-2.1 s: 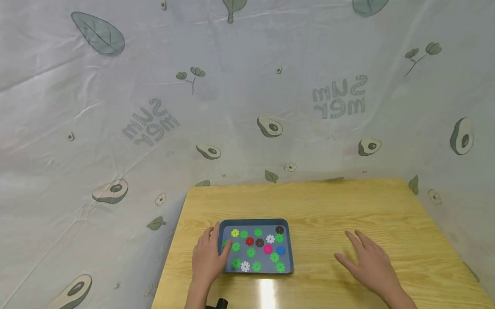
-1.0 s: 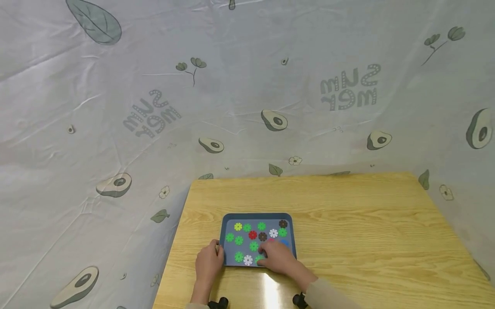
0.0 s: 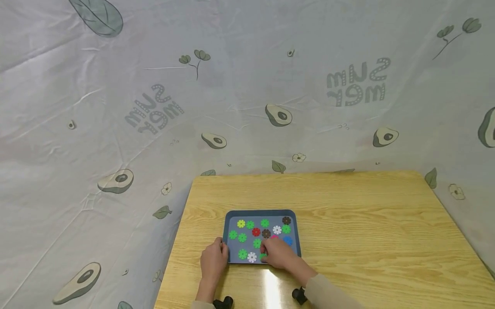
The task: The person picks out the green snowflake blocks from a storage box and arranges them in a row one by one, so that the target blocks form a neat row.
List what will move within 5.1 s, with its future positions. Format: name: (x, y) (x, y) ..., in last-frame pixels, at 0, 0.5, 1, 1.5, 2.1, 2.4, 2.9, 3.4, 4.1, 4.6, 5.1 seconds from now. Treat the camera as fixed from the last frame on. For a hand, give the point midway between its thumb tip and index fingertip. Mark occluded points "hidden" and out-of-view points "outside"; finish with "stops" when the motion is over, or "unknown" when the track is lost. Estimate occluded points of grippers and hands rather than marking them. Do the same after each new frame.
green snowflake block: (263, 256) (278, 219) (304, 209) (305, 213) stops
green snowflake block: (243, 254) (243, 254) (243, 254) (243, 254) (243, 254) (243, 254) (243, 254) (243, 253) (253, 223) (292, 205) (316, 211)
right hand: (266, 256) (282, 220) (309, 207) (310, 213) (302, 212) (277, 219) (243, 252) (246, 256) (257, 223) (298, 203) (321, 209)

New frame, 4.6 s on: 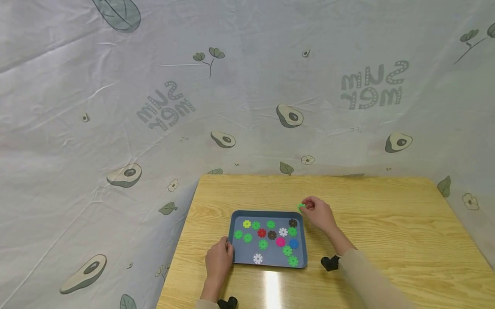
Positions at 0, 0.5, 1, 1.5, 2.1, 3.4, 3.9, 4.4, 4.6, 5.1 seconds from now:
green snowflake block: (300, 207) (324, 214) (322, 219) stops
green snowflake block: (263, 245) (263, 245) (263, 245) (263, 245) (263, 245) (263, 245) (273, 228) (315, 211) (327, 211) (332, 216)
right hand: (306, 206) (329, 213) (327, 216) (323, 214) (280, 228) (265, 247) (276, 229) (318, 209) (331, 210) (336, 214)

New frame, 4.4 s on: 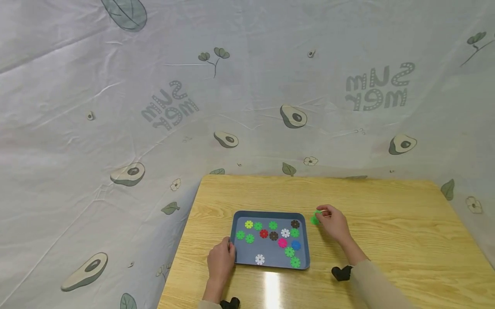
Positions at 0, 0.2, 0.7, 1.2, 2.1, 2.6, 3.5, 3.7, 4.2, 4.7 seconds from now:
green snowflake block: (318, 213) (330, 213) (335, 218) stops
green snowflake block: (250, 239) (250, 239) (250, 239) (250, 239) (250, 239) (249, 237) (290, 212) (314, 209) (346, 218) (344, 217)
right hand: (321, 211) (334, 212) (339, 216) (335, 214) (255, 231) (255, 238) (294, 213) (319, 208) (351, 217) (350, 216)

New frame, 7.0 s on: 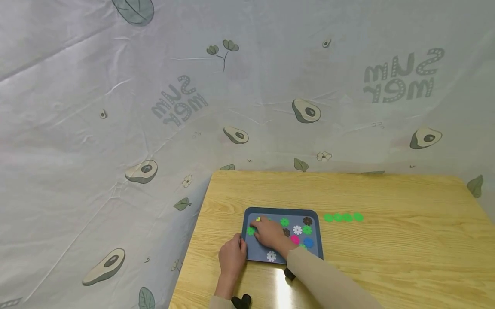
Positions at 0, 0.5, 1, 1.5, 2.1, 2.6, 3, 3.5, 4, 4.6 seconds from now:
green snowflake block: (251, 231) (253, 233) (291, 200) (365, 208) (368, 216) stops
green snowflake block: (269, 223) (269, 223) (269, 223) (269, 223) (269, 223) (269, 223) (269, 223) (269, 223) (269, 223) (292, 207)
right hand: (257, 229) (257, 232) (293, 201) (368, 205) (373, 215) (358, 208) (299, 208) (272, 219) (272, 222) (296, 205)

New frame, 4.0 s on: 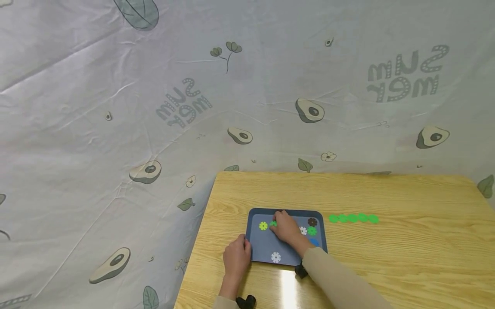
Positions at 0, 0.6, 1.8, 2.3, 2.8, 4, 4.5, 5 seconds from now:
green snowflake block: (273, 224) (296, 207) (388, 216) (385, 219) hidden (386, 220) stops
right hand: (277, 223) (301, 206) (392, 215) (391, 217) (367, 213) (294, 221) stops

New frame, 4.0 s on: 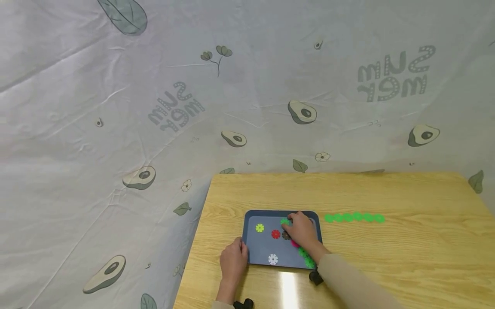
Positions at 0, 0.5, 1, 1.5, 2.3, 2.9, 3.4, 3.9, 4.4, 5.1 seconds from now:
green snowflake block: (285, 222) (285, 223) (284, 222) (311, 206) (388, 212) (390, 218) stops
right hand: (290, 222) (290, 224) (288, 222) (315, 205) (393, 210) (397, 217) (385, 214) (339, 218) (307, 240) (305, 254)

